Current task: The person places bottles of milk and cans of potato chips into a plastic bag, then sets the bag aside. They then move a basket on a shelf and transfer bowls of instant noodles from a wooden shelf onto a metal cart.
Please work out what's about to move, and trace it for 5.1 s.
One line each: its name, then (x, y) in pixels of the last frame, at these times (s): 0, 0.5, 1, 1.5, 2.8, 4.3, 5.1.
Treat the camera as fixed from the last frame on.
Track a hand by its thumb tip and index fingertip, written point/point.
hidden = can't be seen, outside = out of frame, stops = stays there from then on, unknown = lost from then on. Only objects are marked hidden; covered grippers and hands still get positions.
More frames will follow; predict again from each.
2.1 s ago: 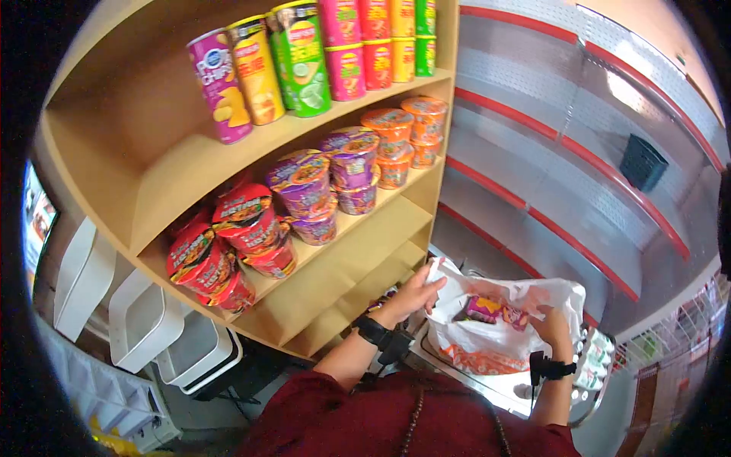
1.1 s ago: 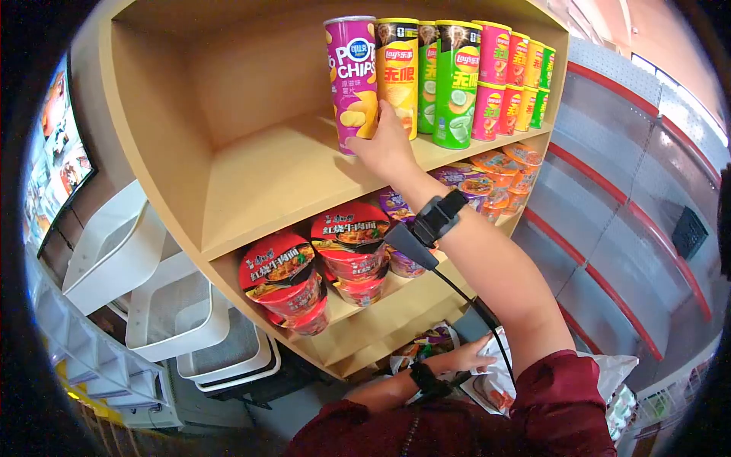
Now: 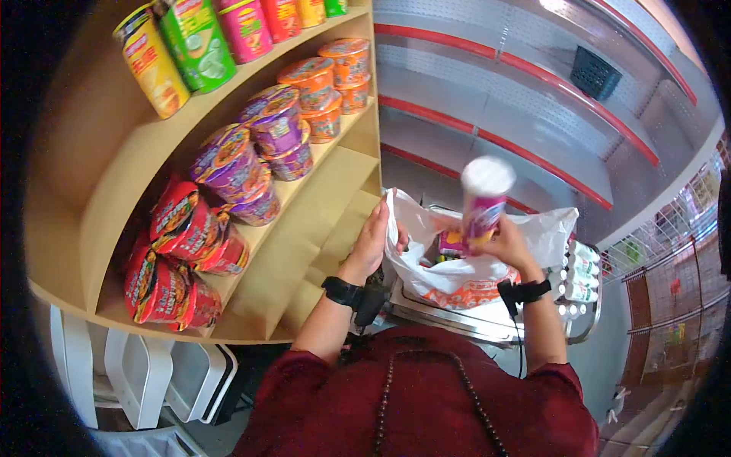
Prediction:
white plastic bag with orange print: (463, 260) (477, 255) (469, 255) (482, 256) (512, 260) (490, 250) (504, 252)
tall purple chip can: (484, 206) (472, 254) (477, 242) (477, 242) (477, 242) hidden hidden
tall yellow chip can: (153, 63) (153, 63) (153, 63) (153, 63) (497, 169) (476, 250) (476, 250)
tall green chip can: (199, 43) (199, 43) (199, 43) (199, 43) (199, 43) (196, 27) (514, 244)
left hand: (382, 204)/(397, 195) (413, 206)/(412, 188) (400, 230)/(397, 206) (205, 98)/(188, 91) (494, 216)/(488, 171) (228, 41)/(169, 40) (494, 251)/(515, 214)
right hand: (473, 244)/(482, 212) (504, 260)/(506, 236) (560, 241)/(569, 227) (602, 232)/(602, 227) (592, 233)/(589, 228) (584, 229)/(582, 227) (582, 236)/(581, 229)

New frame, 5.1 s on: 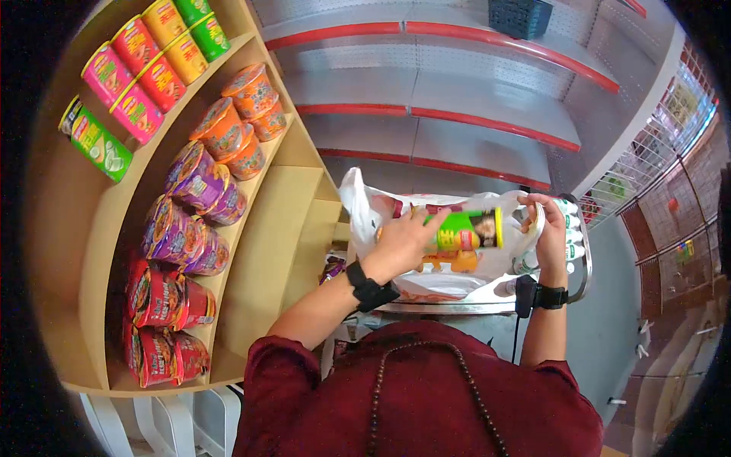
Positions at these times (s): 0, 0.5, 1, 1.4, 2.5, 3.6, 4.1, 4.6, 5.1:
white plastic bag with orange print: (440, 246) (453, 243) (421, 243) (419, 245) (421, 247) (439, 245) (446, 240) (439, 259) (435, 262)
tall green chip can: (457, 231) (436, 214) (419, 221) stops
tall green chip can: (96, 139) (96, 139) (96, 139) (96, 139) (80, 146) (436, 234) stops
left hand: (428, 248)/(440, 203) (419, 223)/(424, 208) (325, 231)/(311, 228) (167, 186)/(148, 179) (110, 143)/(82, 145) (385, 232)/(375, 216) (316, 178)/(316, 177) (345, 210)/(347, 207) (327, 208)/(330, 198)
right hand: (532, 205)/(530, 197) (535, 211)/(532, 201) (539, 197)/(536, 192) (529, 200)/(525, 191) (518, 218)/(514, 207) (535, 216)/(531, 209) (583, 173)/(579, 162) (555, 219)/(551, 208) (554, 221)/(549, 206)

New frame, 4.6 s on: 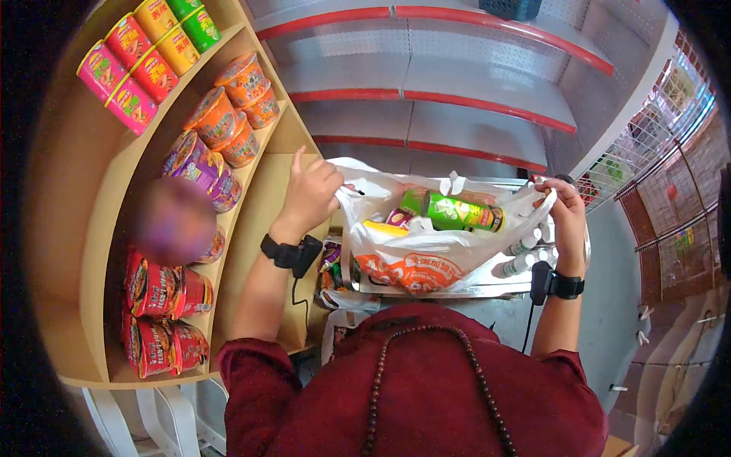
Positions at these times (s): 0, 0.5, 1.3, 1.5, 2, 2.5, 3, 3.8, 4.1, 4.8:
white plastic bag with orange print: (432, 234) (428, 238) (418, 224) (415, 229) (406, 239) (380, 259) (345, 268) (371, 240) (397, 227) (413, 226)
pair of short pink chip cans: (117, 87) (117, 87) (117, 87) (117, 87) (117, 87) (117, 87) (115, 89) (361, 76) (440, 166) (421, 219)
left hand: (336, 188)/(338, 185) (319, 188)/(322, 179) (313, 171)/(309, 152) (316, 193)/(313, 172) (314, 234)/(317, 222) (325, 261)/(327, 248) (320, 262)/(325, 247) (312, 220)/(317, 225) (306, 173)/(333, 163) (330, 184)/(346, 164)
right hand: (549, 194)/(545, 182) (548, 196)/(543, 180) (564, 189)/(560, 171) (544, 193)/(538, 185) (505, 145)/(510, 126) (150, 124)/(153, 80) (107, 115)/(122, 66) (335, 115)/(362, 60) (425, 194)/(448, 148) (439, 225)/(428, 202)

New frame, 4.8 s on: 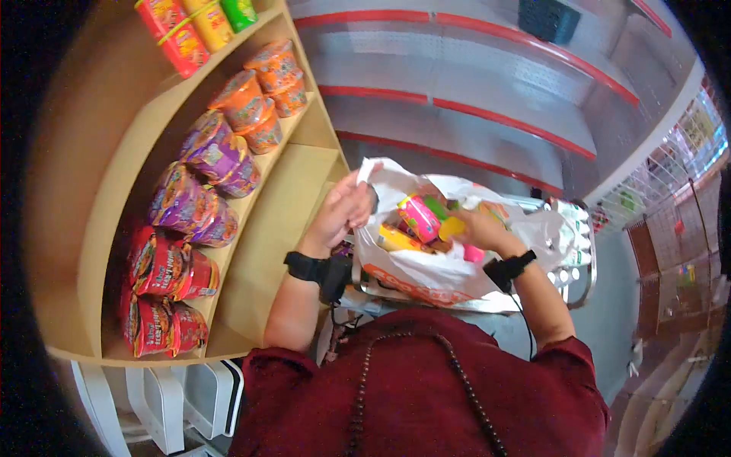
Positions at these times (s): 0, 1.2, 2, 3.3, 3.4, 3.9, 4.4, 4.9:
white plastic bag with orange print: (440, 238) (356, 266) (394, 252) (443, 243) (445, 243) (464, 246) (450, 239) (451, 238)
pair of short red chip cans: (172, 32) (166, 33) (211, 19) (407, 234) stops
left hand: (363, 185)/(379, 167) (335, 262)/(347, 246) (341, 249)/(350, 228) (352, 180)/(374, 169) (352, 180)/(372, 168) (371, 151)/(391, 141) (359, 186)/(362, 168) (254, 68)/(244, 59)
right hand: (458, 237)/(450, 213) (165, 59)/(190, 16) (199, 55)/(227, 1) (520, 224)/(529, 195) (543, 233)/(555, 207) (593, 210)/(596, 198) (574, 219)/(595, 183) (572, 224)/(590, 189)

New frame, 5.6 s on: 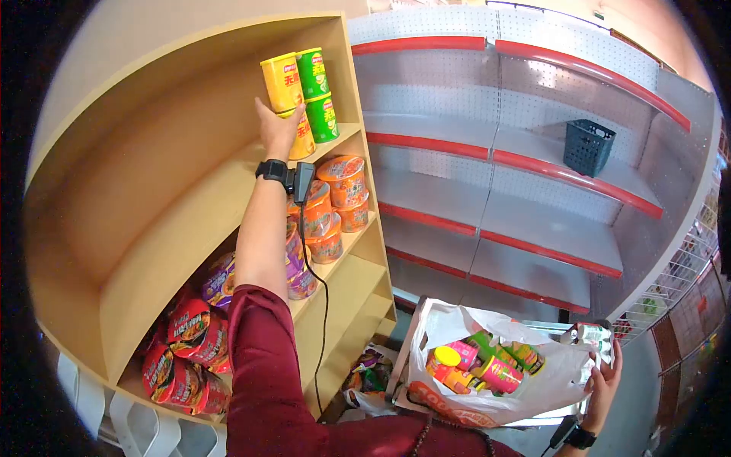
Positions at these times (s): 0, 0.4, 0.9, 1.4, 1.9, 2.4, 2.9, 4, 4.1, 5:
white plastic bag with orange print: (491, 366) (494, 368) (504, 382) (511, 384) (512, 381) (500, 375) (504, 368) (491, 360) (490, 359) (519, 373)
pair of short yellow chip cans: (288, 106) (298, 108) (516, 270) (491, 372) (480, 328) (511, 345) stops
pair of short green chip cans: (318, 96) (318, 96) (318, 96) (318, 96) (318, 96) (318, 96) (318, 96) (316, 94) (315, 95) (528, 343)
left hand: (302, 106)/(253, 100) (309, 111)/(290, 109) (526, 320)/(525, 278) (494, 385)/(515, 365) (479, 350)/(493, 326) (420, 288)/(416, 290) (443, 279)/(437, 276) (333, 91)/(296, 86) (332, 93)/(305, 91) (517, 358)/(537, 324)
right hand: (596, 372)/(618, 342) (593, 367)/(615, 336) (592, 368)/(610, 339) (592, 371)/(610, 342) (593, 372)/(611, 343) (596, 360)/(611, 331) (598, 353)/(607, 325) (586, 366)/(601, 345) stops

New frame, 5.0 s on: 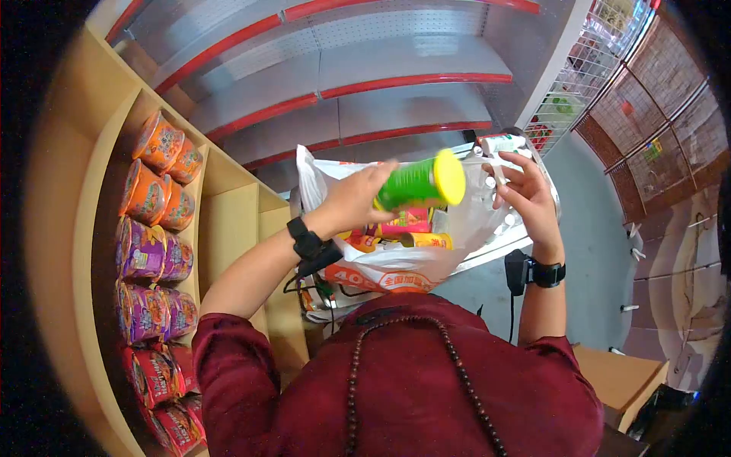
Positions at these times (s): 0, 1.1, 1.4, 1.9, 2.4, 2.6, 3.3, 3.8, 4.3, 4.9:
white plastic bag with orange print: (400, 234) (411, 228) (405, 234) (411, 266) (426, 287) (429, 292) (407, 272) (410, 267) (411, 262) (407, 255)
pair of short green chip cans: (411, 186) (351, 218) stops
left hand: (395, 214)/(396, 163) (345, 188)/(320, 165) (298, 171)/(298, 168) (306, 262)/(296, 240) (301, 266)/(291, 242) (312, 283)/(299, 257) (267, 381)/(266, 373) (270, 380)/(270, 373) (277, 358)/(276, 350) (272, 372)/(272, 365)
right hand: (498, 190)/(500, 154) (501, 202)/(490, 166) (514, 196)/(508, 162) (504, 186)/(499, 157) (534, 183)/(532, 174) (526, 207)/(524, 199) (534, 221)/(530, 212) (535, 217)/(532, 208) (541, 215)/(542, 200) (538, 206)/(540, 189)

